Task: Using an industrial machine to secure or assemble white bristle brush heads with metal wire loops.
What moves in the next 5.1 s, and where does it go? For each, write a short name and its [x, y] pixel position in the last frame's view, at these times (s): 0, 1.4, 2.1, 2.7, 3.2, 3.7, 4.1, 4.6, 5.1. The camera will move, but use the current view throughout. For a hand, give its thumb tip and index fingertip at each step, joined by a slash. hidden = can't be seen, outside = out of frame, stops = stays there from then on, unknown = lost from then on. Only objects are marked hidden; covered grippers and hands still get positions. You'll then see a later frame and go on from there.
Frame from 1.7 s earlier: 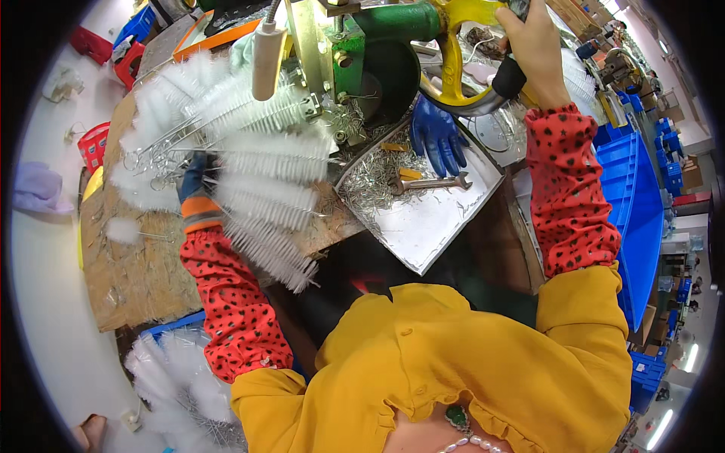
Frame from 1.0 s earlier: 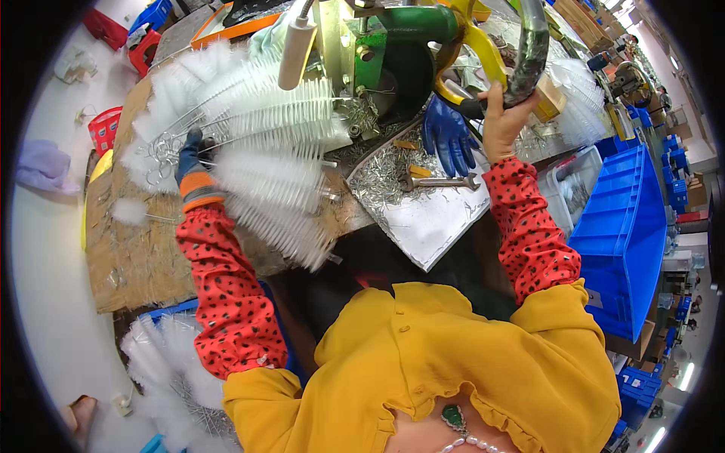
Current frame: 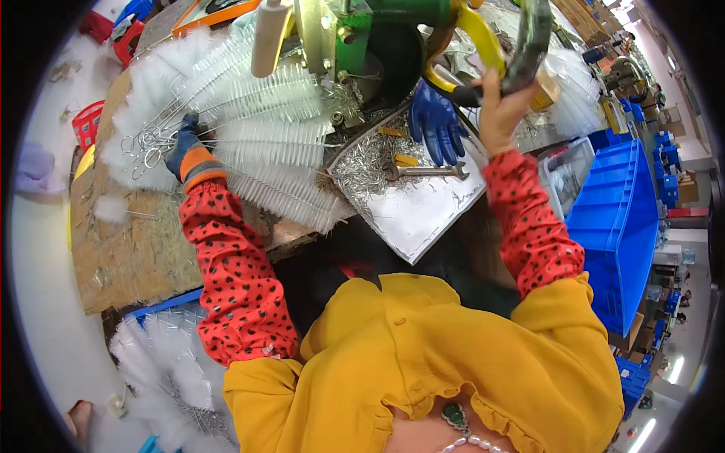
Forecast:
yellow-spoked metal handwheel: [485, 34] [477, 32] [464, 28] [480, 29] [474, 29] [471, 18] [471, 18] [483, 30] [489, 35]
bunch of white bristle brushes: [263, 138] [259, 131] [247, 122] [260, 115] [252, 122] [254, 106] [265, 103] [271, 122] [263, 116]
left hand: [188, 117]/[191, 132] [192, 108]/[203, 110] [175, 120]/[190, 116] [203, 107]/[200, 96] [194, 121]/[196, 120] [190, 117]/[192, 107] [248, 117]/[247, 114] [226, 120]/[218, 123] [205, 122]/[196, 131]
right hand: [493, 62]/[515, 58] [513, 1]/outside outside [496, 50]/[514, 48] outside [333, 142]/[374, 37] [281, 164]/[284, 116] [514, 58]/[539, 41] outside

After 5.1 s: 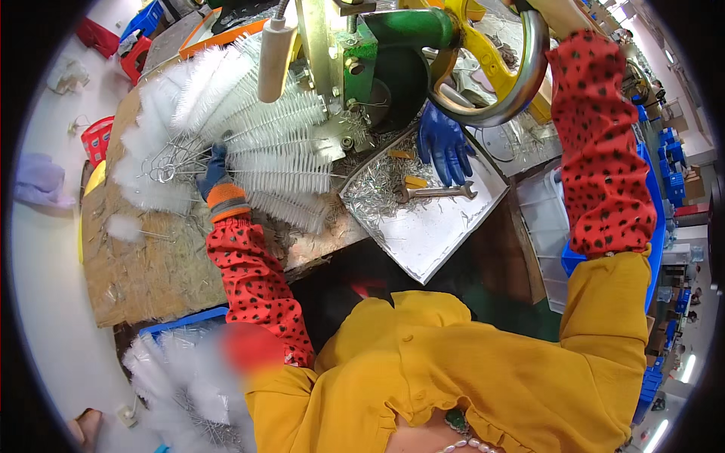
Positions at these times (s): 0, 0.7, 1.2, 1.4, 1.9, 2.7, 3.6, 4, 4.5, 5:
yellow-spoked metal handwheel: [485, 48] [471, 48] [448, 49] [471, 45] [471, 46] [474, 44] stops
bunch of white bristle brushes: [266, 138] [259, 137] [253, 143] [270, 128] [260, 121] [261, 122] [257, 122] [258, 120] [244, 118] [240, 111]
left hand: [209, 147]/[201, 155] [204, 141]/[205, 150] [221, 125]/[224, 136] [223, 115]/[225, 126] [197, 118]/[195, 137] [224, 122]/[207, 116] [211, 139]/[199, 141] [214, 134]/[201, 136] [219, 145]/[218, 142] unknown
right hand: outside [489, 46]/[507, 36] outside [502, 43]/[520, 34] [499, 19]/[510, 19] [479, 87]/[505, 80] outside/[503, 4] outside/[512, 3] [498, 49]/[513, 45] [492, 6]/outside

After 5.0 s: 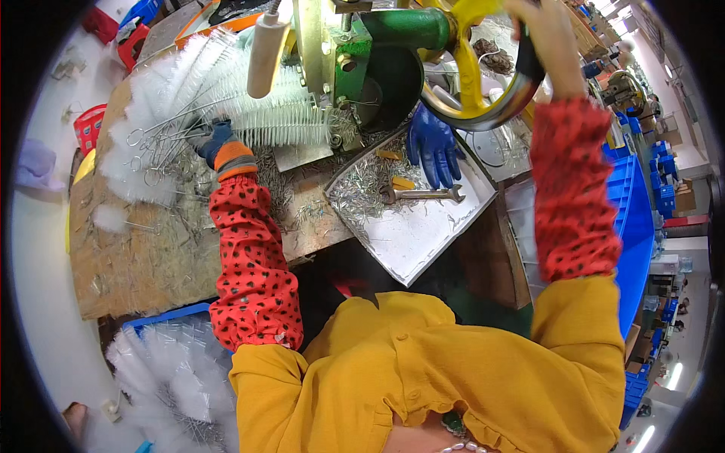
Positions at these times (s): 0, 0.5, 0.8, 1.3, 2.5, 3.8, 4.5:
yellow-spoked metal handwheel: [478, 51] [473, 45] [462, 45] [474, 40] [483, 50] [461, 28] [461, 28]
bunch of white bristle brushes: [237, 103] [234, 95] [223, 92] [227, 86] [259, 87] [276, 100] [134, 311]
right hand: [498, 17]/[506, 10] [504, 50]/[518, 47] outside/[501, 2] [488, 91]/[509, 85] [492, 81]/[514, 76] [192, 174]/[203, 147] [160, 403]/[57, 300]

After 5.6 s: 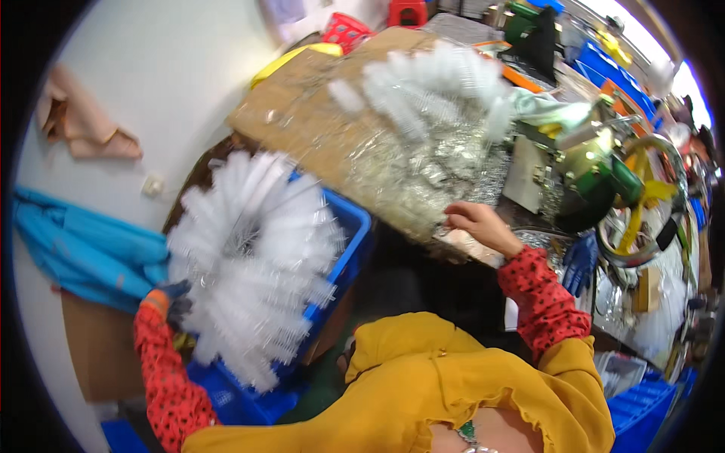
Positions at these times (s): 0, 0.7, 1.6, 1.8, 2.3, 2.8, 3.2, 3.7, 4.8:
bunch of white bristle brushes: [258, 300] [219, 268] hidden hidden hidden hidden hidden hidden hidden
bunch of white bristle brushes: [413, 88] [406, 88] [398, 88] [405, 81] [400, 88] [372, 94] [361, 91] [359, 111] [387, 154]
small pile of white bristle brushes: [470, 74] [470, 74] [470, 74] [470, 74] [474, 79] [445, 75] [450, 78] [482, 86] [495, 83]
left hand: [185, 283]/[184, 288] [418, 154]/[426, 152] [381, 135]/[393, 130] [408, 121]/[426, 116] [425, 122]/[437, 120] [400, 131]/[417, 122] [403, 132]/[405, 127] [372, 81]/[376, 71] [402, 97]/[405, 86]
right hand: [452, 218]/[447, 213] [457, 130]/[458, 120] [482, 192]/[496, 175] [483, 196]/[498, 172] [469, 114]/[505, 108] [434, 118]/[477, 106] [447, 121]/[465, 99] [423, 115]/[468, 89] [401, 155]/[431, 118]

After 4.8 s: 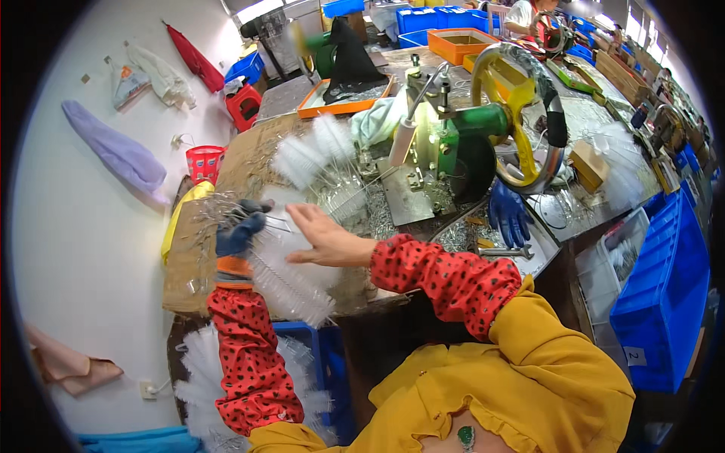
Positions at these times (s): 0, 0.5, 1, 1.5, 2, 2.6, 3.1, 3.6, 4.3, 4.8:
bunch of white bristle brushes: [289, 258] [273, 279] [312, 279] [300, 275] [300, 275] [315, 269] [385, 266] [390, 265] [373, 258] [361, 249]
left hand: [258, 218]/[256, 207] [230, 237]/[223, 225] [310, 232]/[306, 208] [315, 243]/[317, 225] [287, 204]/[281, 195] [220, 246]/[233, 235] [295, 257]/[307, 247] [319, 250]/[331, 240] [315, 233]/[320, 223] [300, 224]/[306, 215]
right hand: [291, 261]/[294, 213] [348, 194]/[357, 192] [331, 250]/[328, 240] [261, 224]/[288, 209] [260, 215]/[260, 198] [359, 202]/[360, 188] [427, 209]/[423, 214] [446, 250]/[441, 199] [500, 174]/[525, 130] [547, 94]/[551, 97]

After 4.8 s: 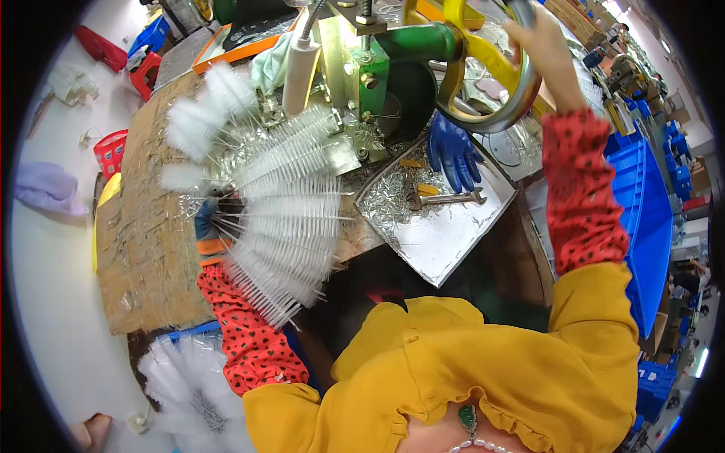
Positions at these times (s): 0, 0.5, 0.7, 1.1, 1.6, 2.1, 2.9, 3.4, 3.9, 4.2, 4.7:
yellow-spoked metal handwheel: [476, 54] [489, 59] [484, 58] [486, 63] [486, 65] [496, 65] [493, 72] [494, 56] [495, 60] [497, 61] [501, 60]
bunch of white bristle brushes: [283, 213] [288, 209] [286, 210] [286, 211] [286, 210] [290, 191] [288, 188] [288, 188] [286, 186] [284, 186] [288, 174]
left hand: [209, 201]/[214, 188] [213, 193]/[219, 182] [212, 192]/[216, 181] [211, 188]/[217, 178] [209, 189]/[215, 178] [218, 159]/[225, 151] [215, 146]/[223, 136] [205, 169]/[207, 157] [203, 172]/[203, 157] [201, 174]/[200, 161] [205, 152]/[210, 141]
right hand: [514, 22]/[517, 26] [508, 10]/[515, 15] [514, 54]/[523, 51] [519, 43]/[528, 41] [513, 51]/[521, 55] [521, 9]/[527, 17] [509, 84]/[525, 81] outside outside outside [506, 96]/[528, 94]

